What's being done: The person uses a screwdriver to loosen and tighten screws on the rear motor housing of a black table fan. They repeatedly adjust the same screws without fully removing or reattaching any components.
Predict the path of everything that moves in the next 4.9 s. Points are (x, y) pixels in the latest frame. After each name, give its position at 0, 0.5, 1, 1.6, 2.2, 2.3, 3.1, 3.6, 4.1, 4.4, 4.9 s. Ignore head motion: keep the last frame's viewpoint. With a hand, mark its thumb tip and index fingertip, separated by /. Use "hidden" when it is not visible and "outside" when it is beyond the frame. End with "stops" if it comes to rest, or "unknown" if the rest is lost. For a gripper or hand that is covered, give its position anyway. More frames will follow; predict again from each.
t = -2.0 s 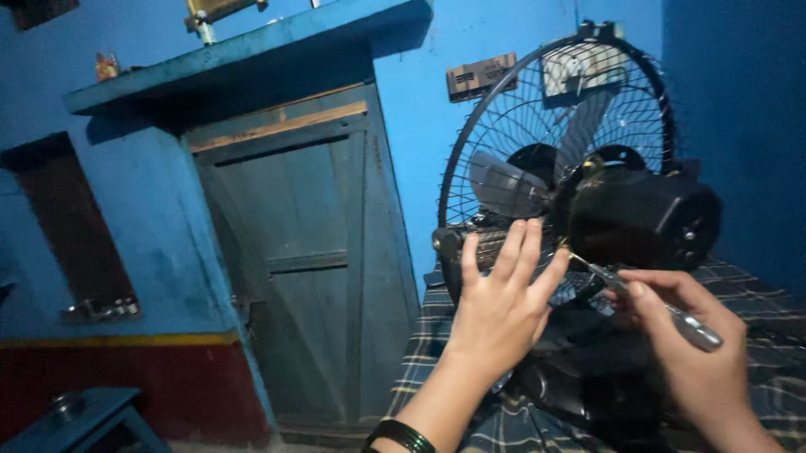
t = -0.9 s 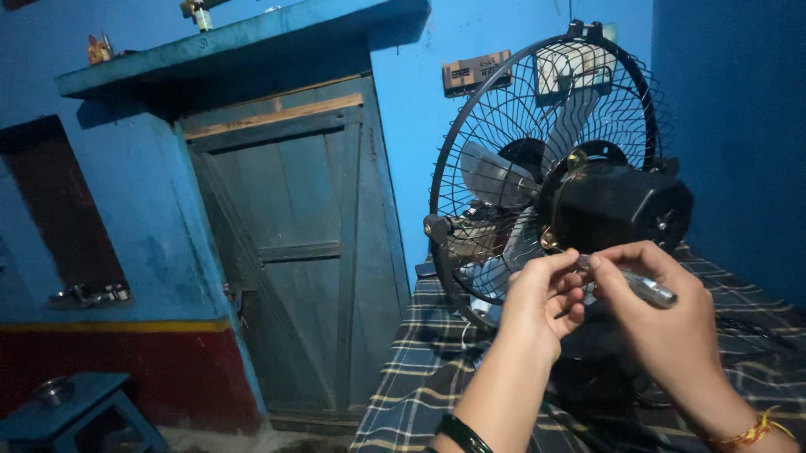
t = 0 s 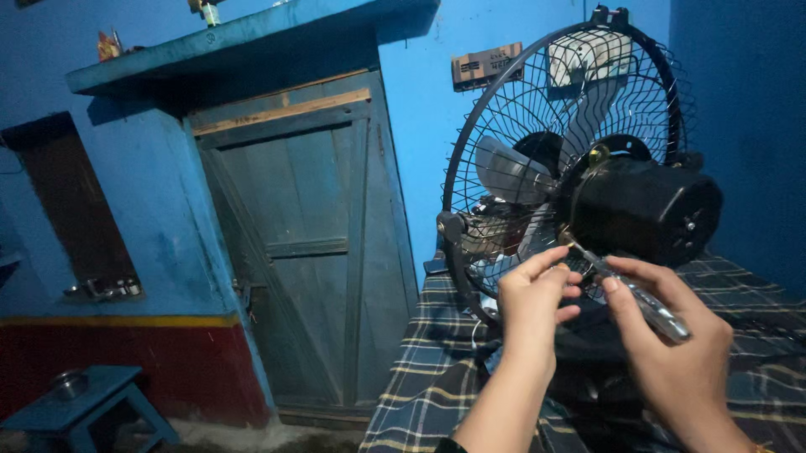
left hand: (565, 266)/(567, 246) (585, 283)/(567, 237) (576, 256)/(596, 270) (589, 249)/(596, 258) (586, 250)/(593, 251) (585, 252)/(594, 252) (585, 253)/(593, 254) (589, 258)/(604, 258) stops
right hand: (611, 288)/(615, 264) (620, 283)/(622, 260) (622, 281)/(620, 262) (621, 294)/(648, 260) (625, 284)/(646, 267) (627, 281)/(647, 268) (627, 307)/(643, 266) (631, 289)/(650, 268) (630, 301)/(635, 269) stops

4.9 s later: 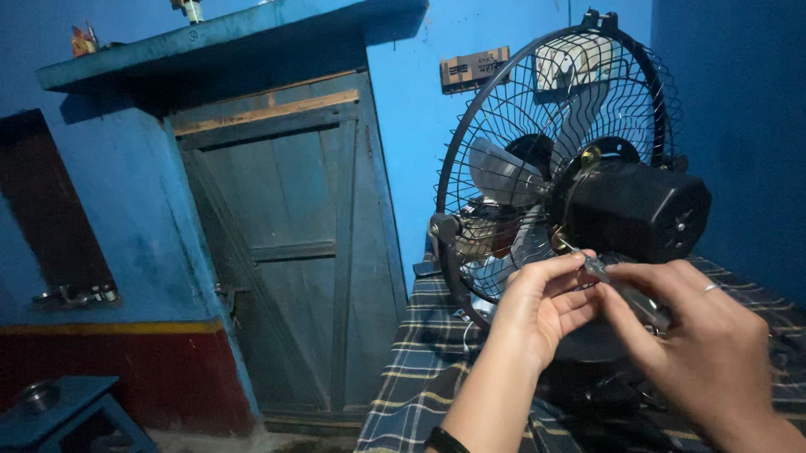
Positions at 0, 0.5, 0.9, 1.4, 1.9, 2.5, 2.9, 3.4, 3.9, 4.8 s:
clear-handled screwdriver: (618, 287) (621, 285) (620, 277) (711, 282) (744, 287) (714, 280) (717, 274) (719, 262) (738, 257) (727, 263)
black table fan: (565, 196) (565, 196) (565, 196) (565, 196) (553, 191) (554, 191) (551, 192) (549, 193) (560, 196) (560, 196)
left hand: (571, 257)/(586, 258) (570, 259)/(579, 261) (570, 259)/(578, 259) (619, 238)/(607, 238) (623, 247)/(600, 181) (618, 238)/(600, 182) (617, 238)/(598, 183) (619, 241)/(596, 181) (663, 239)/(678, 264) (669, 240)/(679, 243)
right hand: (607, 296)/(616, 271) (608, 290)/(624, 267) (609, 275)/(611, 258) (686, 278)/(698, 259) (727, 280)/(735, 268) (695, 271)/(705, 253) (701, 265)/(706, 250) (695, 251)/(703, 240) (714, 239)/(719, 236) (728, 266)/(735, 250)

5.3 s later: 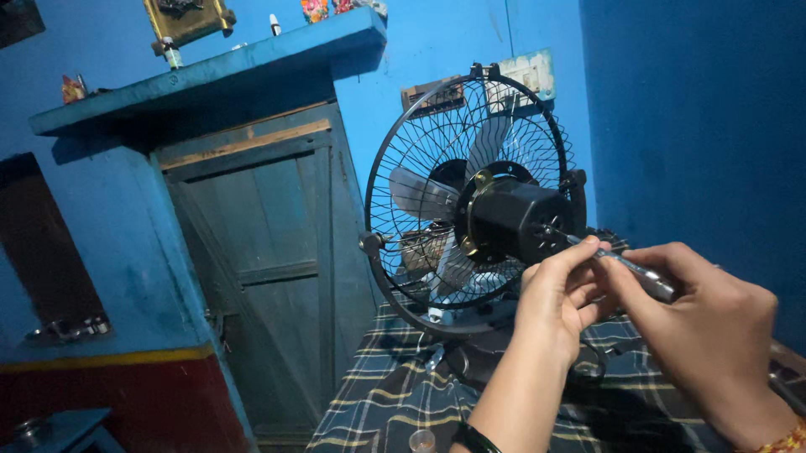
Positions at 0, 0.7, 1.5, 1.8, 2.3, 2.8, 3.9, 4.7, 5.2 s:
left hand: (590, 243)/(600, 251) (587, 241)/(599, 250) (585, 240)/(586, 248) (584, 243)/(589, 247) (584, 243)/(584, 248) (581, 239)/(584, 245) (564, 239)/(571, 247) stops
right hand: (613, 267)/(631, 257) (607, 273)/(636, 275) (608, 277)/(618, 257) (613, 269)/(631, 261) (613, 265)/(629, 255) (607, 283)/(622, 248) (596, 286)/(608, 252) (605, 270)/(625, 262) (607, 269)/(625, 257)

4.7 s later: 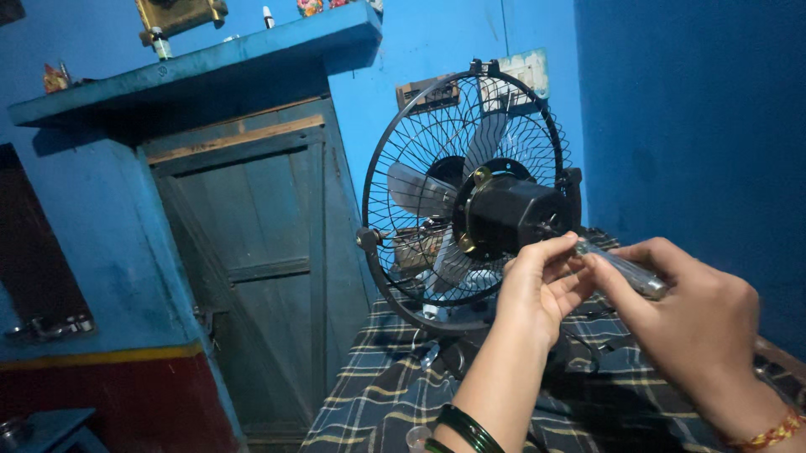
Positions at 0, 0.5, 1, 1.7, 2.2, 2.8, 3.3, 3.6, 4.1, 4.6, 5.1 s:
clear-handled screwdriver: (612, 262) (613, 262) (615, 260) (613, 282) (560, 309) (574, 314) (642, 237) (635, 201) (576, 216) (574, 218) (575, 229)
black table fan: (475, 209) (475, 209) (475, 209) (475, 209) (475, 209) (475, 209) (475, 209) (475, 209) (481, 203) (480, 200) (484, 185)
left hand: (566, 239)/(573, 242) (563, 239)/(570, 244) (564, 240)/(569, 243) (513, 241)/(513, 245) (489, 278)/(483, 261) (488, 311)/(501, 261) (501, 221)/(506, 154) (515, 199)/(509, 137) (501, 170)/(437, 72) (499, 149)/(436, 68) (502, 138)/(459, 42)
right hand: (600, 266)/(619, 258) (602, 265)/(619, 254) (600, 265)/(610, 241) (588, 279)/(605, 263) (537, 307)/(539, 281) (548, 311)/(557, 284) (599, 221)/(608, 200) (596, 191)/(605, 165) (528, 237)/(564, 186) (526, 248)/(564, 185) (527, 251)/(565, 201)

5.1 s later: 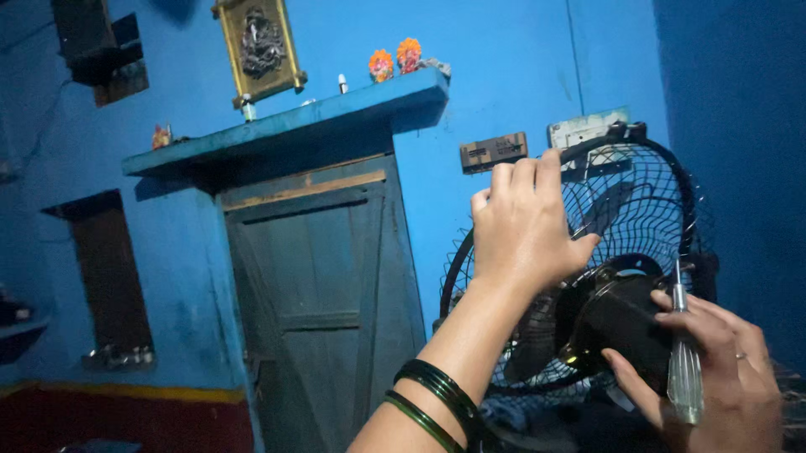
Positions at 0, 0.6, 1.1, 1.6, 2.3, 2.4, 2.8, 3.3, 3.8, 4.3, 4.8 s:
clear-handled screwdriver: (683, 345) (674, 338) (683, 309) (687, 178) (680, 171) (670, 168) (673, 163) (675, 158) (677, 164) (665, 163) (670, 152)
black table fan: (579, 299) (594, 292) (563, 324) (558, 303) (567, 302) (564, 305) (566, 303) (566, 304) (552, 287) (561, 278) (562, 288)
left hand: (592, 241)/(548, 151) (599, 250)/(552, 151) (596, 185)/(543, 156) (581, 182)/(566, 157) (588, 183)/(568, 159) (592, 185)/(563, 155) (597, 182)/(569, 151) (579, 179)/(563, 160) (588, 223)/(543, 159) (597, 193)/(554, 159) (560, 159)/(552, 164)
right hand: (620, 361)/(668, 313) (621, 363)/(660, 310) (651, 308)/(660, 284) (684, 167)/(647, 165) (682, 156)/(639, 165) (674, 153)/(632, 162) (670, 149)/(630, 159) (670, 145)/(641, 155) (665, 148)/(645, 152) (667, 150)/(639, 154) (685, 139)/(653, 146)

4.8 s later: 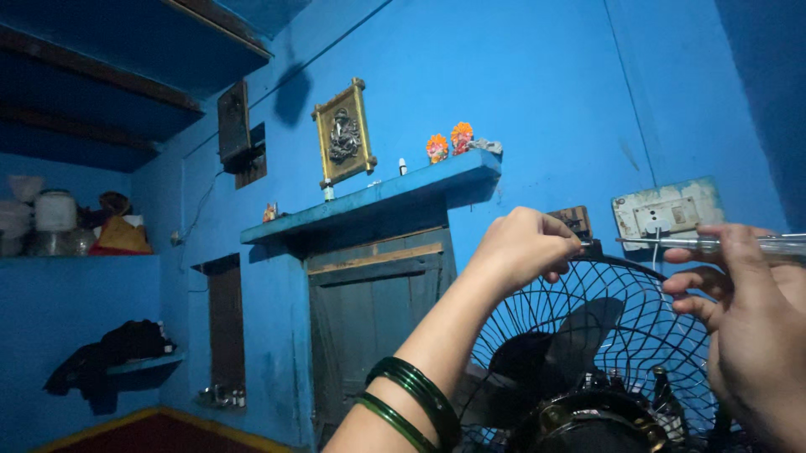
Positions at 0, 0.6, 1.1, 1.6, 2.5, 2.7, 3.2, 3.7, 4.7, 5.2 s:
clear-handled screwdriver: (724, 245) (711, 241) (717, 241) (708, 237) (715, 237) (714, 238) (724, 234) (729, 236) (702, 237) (699, 239)
left hand: (580, 246)/(579, 250) (579, 258)/(561, 241) (576, 251)/(569, 257) (567, 241)/(582, 243) (568, 243)/(579, 237) (569, 243)/(580, 235) (577, 249)/(583, 240) (578, 246)/(585, 239) (594, 261)/(578, 243) (591, 256)/(575, 246)
right hand: (738, 232)/(705, 236) (723, 228)/(690, 235) (734, 227)/(706, 233) (744, 226)/(716, 231) (747, 225)/(713, 230) (740, 228)/(711, 230) (723, 225)/(690, 236) (730, 227)/(698, 239) (697, 223)/(679, 244) (683, 226)/(674, 242)

